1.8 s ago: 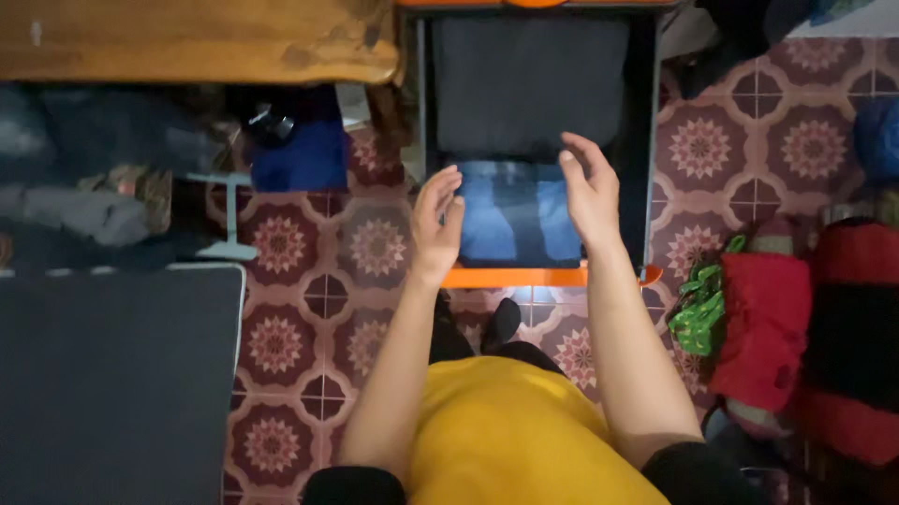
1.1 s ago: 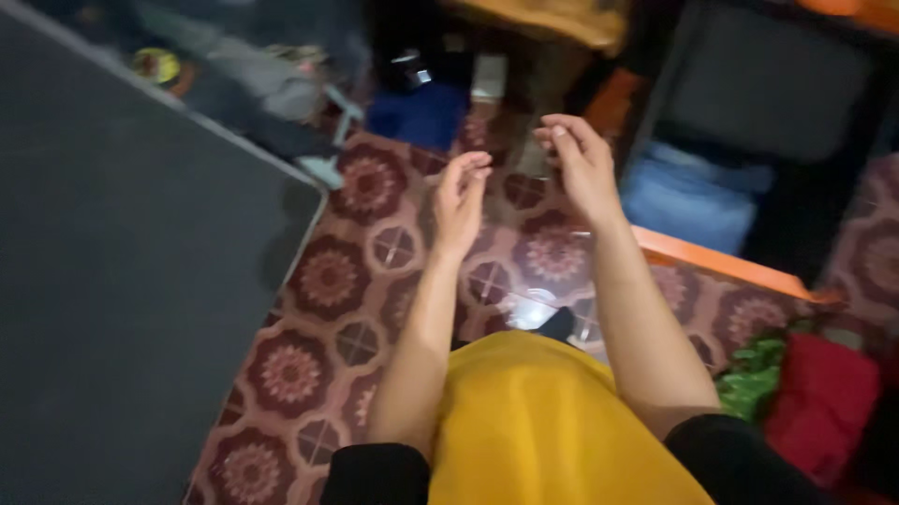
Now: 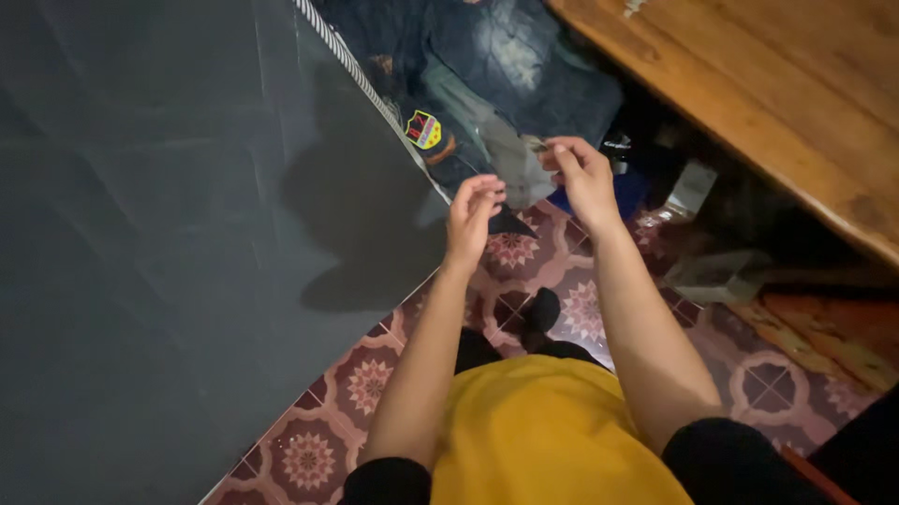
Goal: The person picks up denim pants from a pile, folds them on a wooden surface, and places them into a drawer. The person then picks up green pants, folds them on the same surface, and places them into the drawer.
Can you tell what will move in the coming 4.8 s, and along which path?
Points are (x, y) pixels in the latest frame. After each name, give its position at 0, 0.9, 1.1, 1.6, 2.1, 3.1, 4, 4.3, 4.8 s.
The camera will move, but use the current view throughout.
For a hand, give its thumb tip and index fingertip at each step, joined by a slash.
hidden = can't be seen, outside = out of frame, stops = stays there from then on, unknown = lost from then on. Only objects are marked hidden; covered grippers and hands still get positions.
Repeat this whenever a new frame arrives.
dark denim pants with colorful patches: (457, 49) (457, 49) (457, 49) (434, 61) (568, 78) (745, 236) (670, 226) (668, 239) (693, 277)
left hand: (489, 191)/(493, 178) (448, 61)/(434, 58) (446, 57)/(450, 65) (483, 52)/(483, 64) (485, 72)/(521, 85) (630, 280)/(632, 289) (793, 245)/(829, 210) (799, 286)/(878, 251) (683, 213)/(726, 205)
right hand: (561, 148)/(549, 145) (472, 48)/(472, 48) (467, 59)/(469, 58) (474, 22)/(478, 21) (559, 54)/(560, 32) (892, 273)/outside outside (855, 274)/(880, 262) (887, 304)/(896, 298)

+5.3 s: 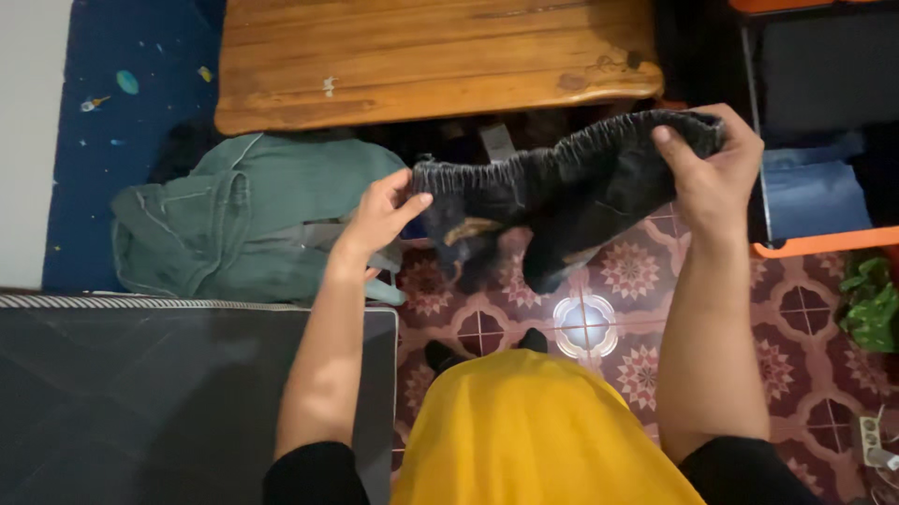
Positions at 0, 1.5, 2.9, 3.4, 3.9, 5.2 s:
dark denim pants with colorful patches: (562, 196) (451, 211) (440, 214) (454, 76) outside outside
left hand: (430, 197)/(432, 188) (428, 255)/(417, 190) (366, 178)/(378, 134) (390, 30)/(385, 7) outside outside
right hand: (656, 129)/(673, 128) (438, 228)/(449, 206) (468, 203)/(470, 139) outside outside outside

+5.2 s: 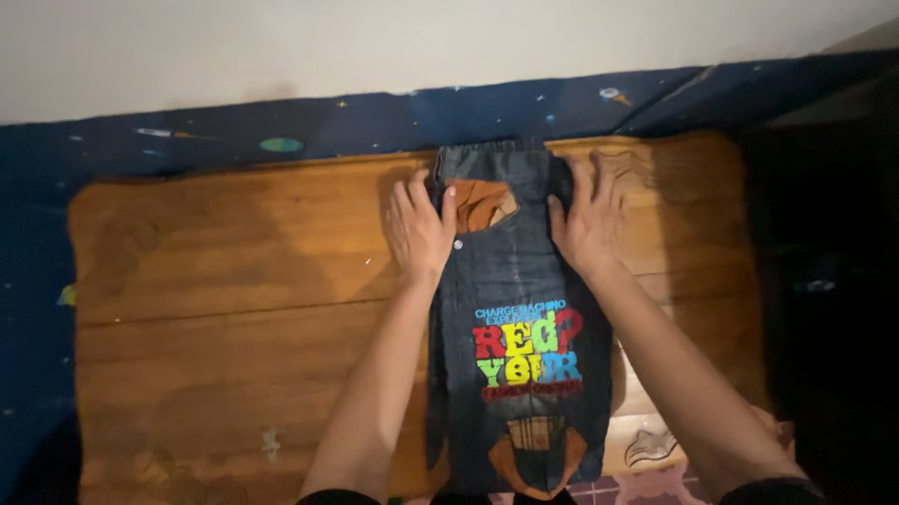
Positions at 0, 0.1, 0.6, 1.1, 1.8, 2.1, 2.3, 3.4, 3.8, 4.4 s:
left hand: (449, 190)/(423, 175) (464, 199)/(449, 177) (479, 211)/(486, 177) (458, 307)/(451, 285) (456, 404)/(449, 368) (461, 404)/(456, 369) (457, 400)/(455, 365) (451, 449)/(451, 436) (450, 451)/(449, 433) (451, 442)/(451, 424)
right hand: (551, 199)/(572, 157) (545, 203)/(546, 156) (531, 258)/(534, 215) (527, 300)/(527, 260) (535, 354)/(563, 315) (534, 336)/(561, 304) (493, 386)/(516, 349) (463, 482)/(468, 475) (551, 456)/(569, 450) (546, 456)/(562, 441)

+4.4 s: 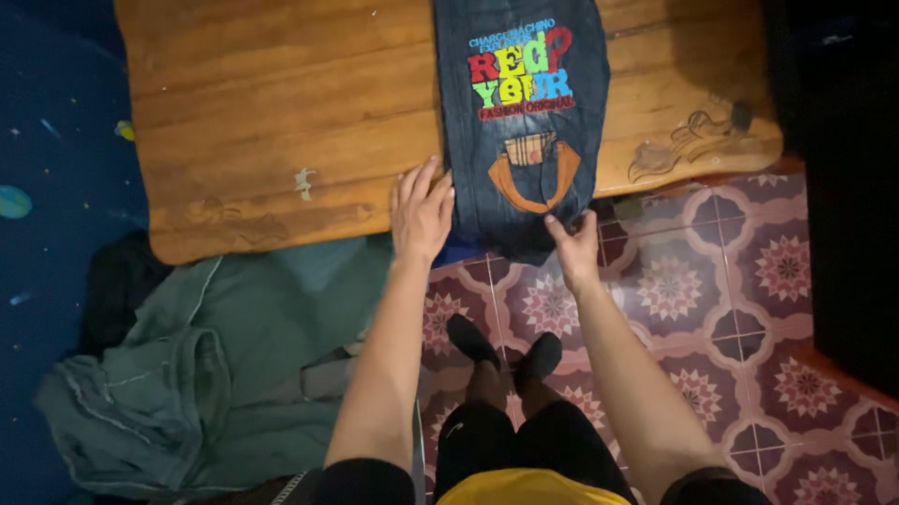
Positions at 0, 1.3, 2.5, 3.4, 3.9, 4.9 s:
dark denim pants with colorful patches: (523, 98) (536, 201) (586, 304) (591, 322) (598, 377) (607, 279)
left hand: (450, 193)/(448, 176) (493, 299)/(508, 278) (551, 420)/(553, 412) (544, 425)/(557, 416) (536, 445)/(555, 437) (565, 278)/(547, 245)
right hand: (548, 221)/(565, 210) (580, 349)/(557, 323) (656, 431)/(621, 407) (663, 424)/(659, 419) (675, 435)/(673, 435) (672, 246)/(691, 221)

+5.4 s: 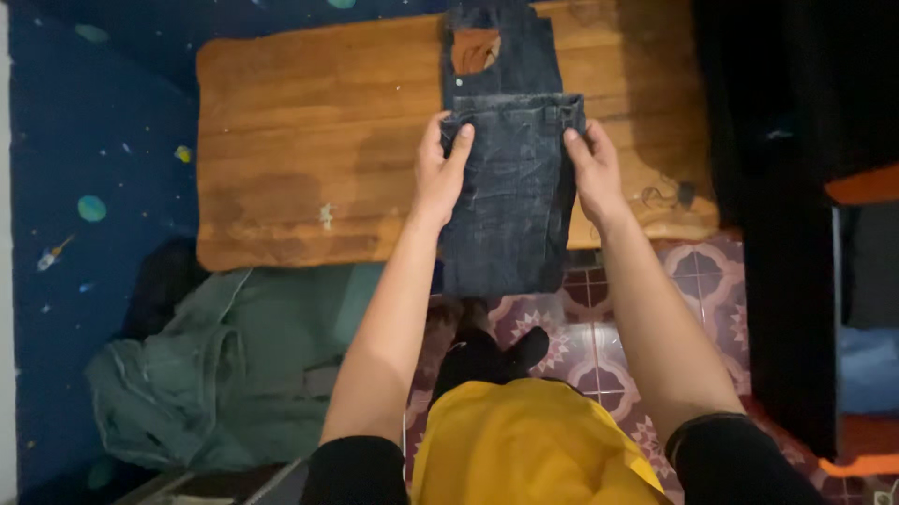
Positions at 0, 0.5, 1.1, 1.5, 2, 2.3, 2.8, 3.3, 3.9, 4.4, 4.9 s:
dark denim pants with colorful patches: (508, 168) (505, 141) (503, 162) (503, 162) (503, 163) (502, 158) (486, 153) stops
left hand: (468, 125)/(465, 113) (448, 68)/(455, 61) (439, 58)/(431, 50) (438, 55)/(434, 49) (439, 45)/(437, 40) (444, 43)/(432, 33) (478, 61)/(471, 16) (470, 55)/(461, 11) (443, 234)/(431, 204) (431, 249)/(420, 255) (433, 275)/(436, 248)
right hand: (565, 131)/(561, 121) (559, 33)/(551, 39) (545, 33)/(568, 27) (538, 26)/(559, 16) (542, 19)/(557, 21) (544, 5)/(559, 5) (497, 44)/outside (485, 163)/(503, 122) (494, 195)/(507, 159) (521, 239)/(536, 236) (522, 271)/(514, 239)

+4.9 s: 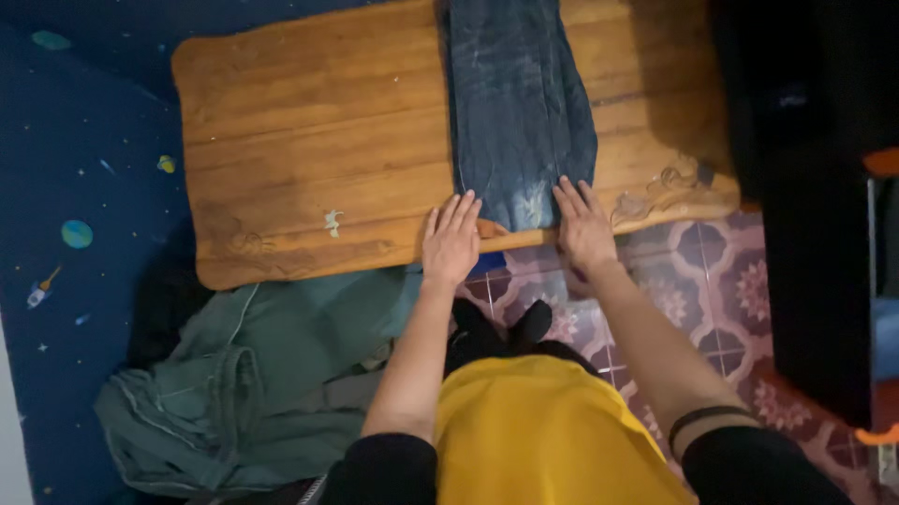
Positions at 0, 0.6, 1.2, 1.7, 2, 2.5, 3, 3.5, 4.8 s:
dark denim pants with colorful patches: (517, 109) (520, 114) (539, 151) (537, 188) (532, 167) (510, 161) (511, 158) (499, 162) (659, 367)
left hand: (474, 230)/(476, 201) (470, 242)/(474, 205) (489, 256)/(488, 238) (484, 232)/(477, 214) (470, 192)/(462, 174) (461, 175)/(442, 161) (484, 175)/(477, 143) (461, 193)/(427, 165) (608, 401)/(606, 367)
right hand: (565, 219)/(556, 187) (563, 223)/(562, 193) (607, 231)/(597, 214) (597, 252)/(592, 221) (583, 185)/(577, 177) (557, 143)/(560, 138) (508, 167)/(519, 129) (534, 155)/(577, 116) (850, 379)/(725, 335)

